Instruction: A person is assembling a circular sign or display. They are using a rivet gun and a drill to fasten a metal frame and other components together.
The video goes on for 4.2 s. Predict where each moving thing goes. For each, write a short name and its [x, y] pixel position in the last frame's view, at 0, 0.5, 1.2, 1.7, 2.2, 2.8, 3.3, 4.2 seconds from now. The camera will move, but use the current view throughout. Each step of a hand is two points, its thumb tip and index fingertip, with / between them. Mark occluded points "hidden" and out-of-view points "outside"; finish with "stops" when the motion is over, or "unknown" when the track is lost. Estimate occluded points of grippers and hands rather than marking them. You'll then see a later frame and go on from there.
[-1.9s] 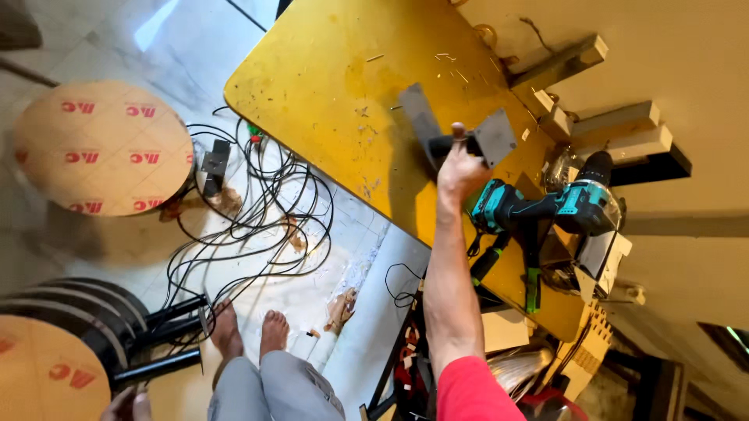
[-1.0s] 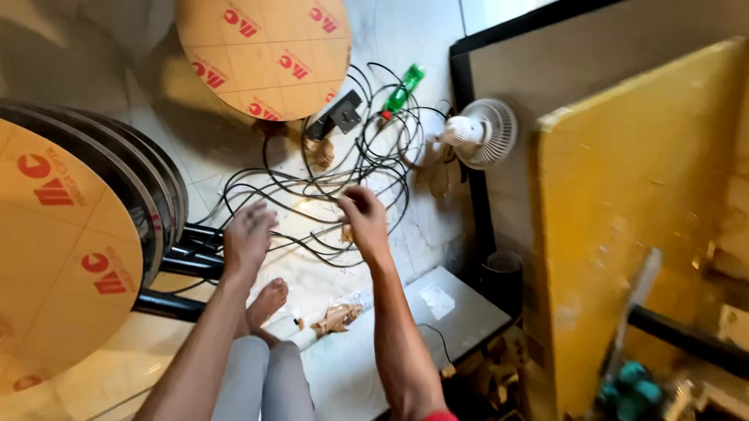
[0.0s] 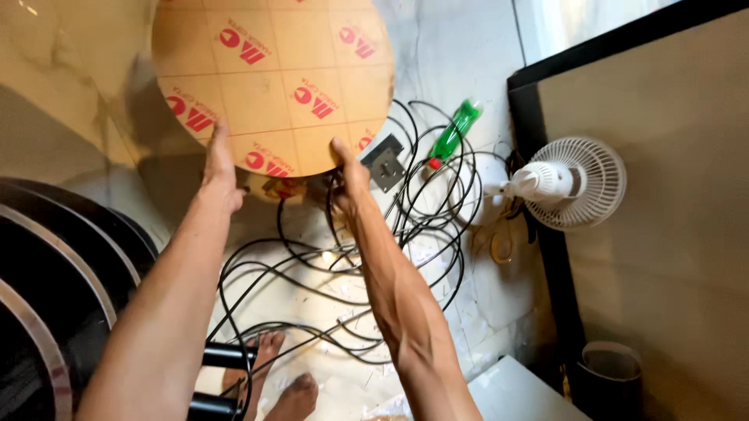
round sign box with black rim and paper-covered faces: [274, 72] [318, 141] outside outside hidden hidden hidden hidden
left hand: [217, 105]/[216, 136] [219, 128]/[216, 115] outside/[347, 368] unknown
right hand: [331, 134]/[340, 149] [390, 240]/[398, 242] outside unknown

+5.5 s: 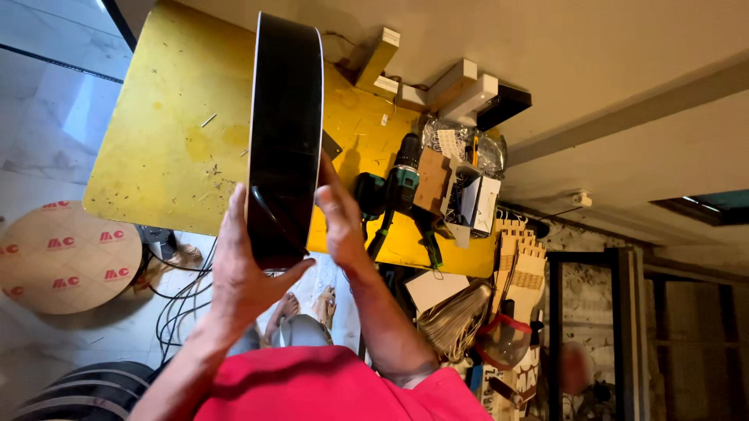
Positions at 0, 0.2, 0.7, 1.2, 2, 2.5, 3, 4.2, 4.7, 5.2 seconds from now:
black metal mounting bracket with end plates: [331, 149] [331, 149] [331, 149] [313, 151] [297, 154] [50, 147] outside [179, 228] [323, 241] [325, 276]
round sign box with black rim and paper-covered faces: [287, 140] [284, 142] [289, 157] [288, 228] [373, 290] [308, 226] [247, 164] [252, 170] [249, 177] [249, 177]
left hand: [308, 257]/[238, 188] [313, 253]/[238, 206] [311, 271]/[241, 231] [179, 201]/[183, 195] [313, 163]/[311, 132] [58, 169]/[51, 171] outside [156, 269]/[114, 252] [296, 254]/[285, 216] [324, 252]/[329, 224]
right hand: [329, 184]/[323, 149] [342, 157]/[343, 146] [240, 106]/[307, 44] [335, 257]/[364, 183] [421, 333]/[456, 280] [384, 260]/[415, 215] [340, 202]/[354, 178] [330, 209]/[348, 191] [340, 215]/[335, 208] [342, 230]/[329, 249]

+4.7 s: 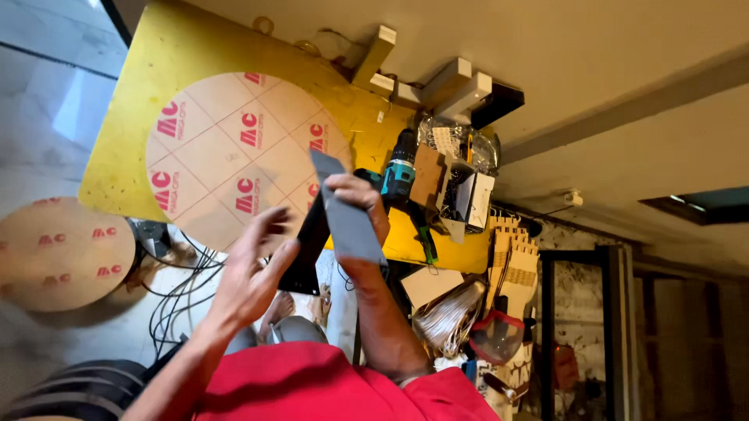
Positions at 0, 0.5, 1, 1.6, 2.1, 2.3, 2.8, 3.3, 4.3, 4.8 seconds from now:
black metal mounting bracket with end plates: [324, 228] [326, 259] [335, 253] [346, 239] [356, 235] [359, 231] [360, 219] [369, 218] [303, 214] [325, 226]
left hand: [297, 242]/[286, 206] [325, 240]/[330, 214] [330, 236]/[340, 218] [346, 220]/[354, 224] [355, 211]/[360, 220] [355, 212]/[359, 219] [363, 204]/[366, 209] [371, 214]/[380, 209] [321, 227]/[311, 183] [333, 208]/[337, 209]
right hand: [341, 204]/[335, 198] [343, 218]/[330, 236] [355, 228]/[340, 232] [370, 196]/[348, 214] [387, 211]/[360, 212] [387, 196]/[359, 202] [389, 192]/[366, 196] [384, 192]/[379, 198] [323, 197]/[315, 187] [337, 203]/[322, 196]

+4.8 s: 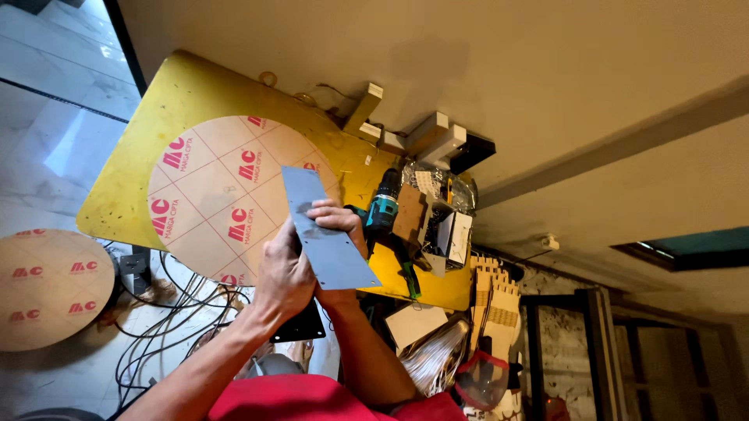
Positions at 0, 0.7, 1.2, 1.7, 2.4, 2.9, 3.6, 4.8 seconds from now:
black metal mounting bracket with end plates: [314, 248] [330, 254] [333, 253] [308, 247] [246, 254] [226, 257] [210, 268] [234, 257]
left hand: [322, 229]/[325, 232] [330, 250]/[327, 258] [334, 247]/[332, 258] [319, 275]/[308, 253] [285, 275]/[274, 264] [279, 259]/[262, 276] [262, 265]/[259, 271] [279, 263]/[276, 262]
right hand: [326, 227]/[312, 220] [340, 232]/[325, 236] [329, 235]/[332, 238] [349, 254]/[360, 220] [294, 284]/[301, 287] [309, 281]/[306, 286] [300, 278]/[307, 275] [298, 255]/[299, 219]

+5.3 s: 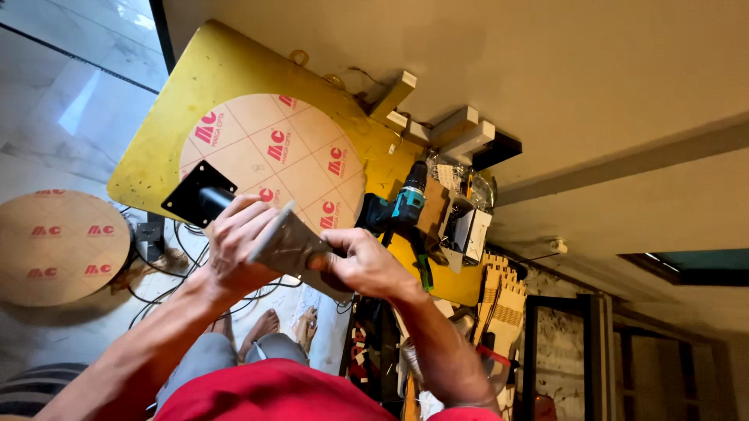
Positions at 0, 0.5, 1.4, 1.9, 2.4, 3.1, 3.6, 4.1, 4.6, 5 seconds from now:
black metal mounting bracket with end plates: [255, 227] [246, 223] [230, 203] [229, 196] [265, 217] [411, 253] [435, 290] [443, 298] [469, 288] [448, 263]
round sign box with black rim and paper-covered faces: [272, 175] [272, 175] [272, 175] [272, 175] [272, 175] [269, 176] [266, 175] [263, 153] [254, 158] [251, 167]
left hand: [295, 232]/[284, 233] [284, 216]/[272, 231] [264, 211]/[275, 201] [285, 193]/[270, 187] [286, 202]/[285, 199] [283, 277]/[289, 241] [267, 264]/[290, 252] [241, 221]/[263, 207] [265, 221]/[261, 148] [223, 189]/[256, 122]
right hand: [302, 256]/[317, 268] [308, 255]/[321, 263] [331, 238]/[348, 247] [339, 225]/[355, 233] [356, 229]/[339, 215] [375, 280]/[412, 246] [404, 303]/[443, 282] [431, 316]/[462, 302] [449, 307]/[490, 290] [454, 294]/[482, 272]

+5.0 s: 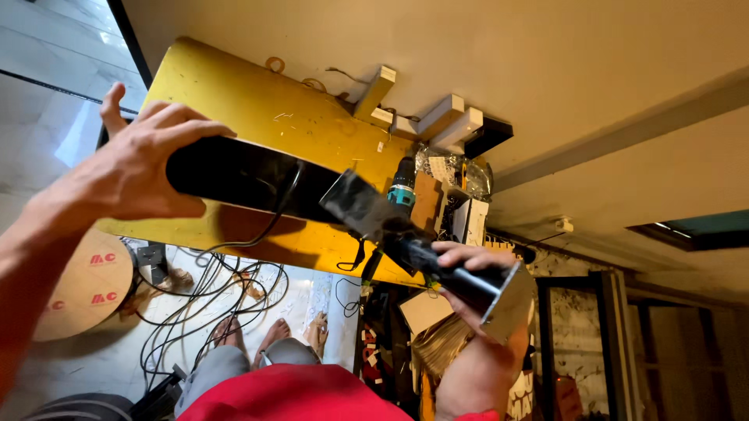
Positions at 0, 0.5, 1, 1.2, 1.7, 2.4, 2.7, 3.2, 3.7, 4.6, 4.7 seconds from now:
black metal mounting bracket with end plates: [435, 262] [394, 257] [370, 219] [350, 194] [356, 162] [368, 166] [364, 160] [365, 159] [367, 165] [368, 173] [369, 166]
round sign box with black rim and paper-covered faces: [234, 181] [252, 172] [248, 159] [247, 158] [254, 151] [308, 187] [320, 182] [326, 179] [319, 181] [327, 171] [331, 170]
left hand: [201, 209]/[226, 137] [220, 178]/[259, 123] [240, 175]/[278, 108] [261, 123]/[286, 101] [278, 86]/[283, 84] [274, 180]/[274, 176] [294, 79]/[285, 73] [281, 87]/[276, 79] [130, 76]/[136, 83] [329, 70]/[312, 23] [325, 119]/[290, 66]
right hand: [445, 293]/[470, 268] [400, 282]/[417, 257] [374, 245]/[394, 203] [350, 213]/[375, 164] [296, 196]/[325, 140] [323, 199]/[365, 167] [310, 192]/[367, 163] [318, 189]/[363, 164] [314, 193]/[360, 171] [314, 193]/[352, 184] [317, 192]/[351, 179]

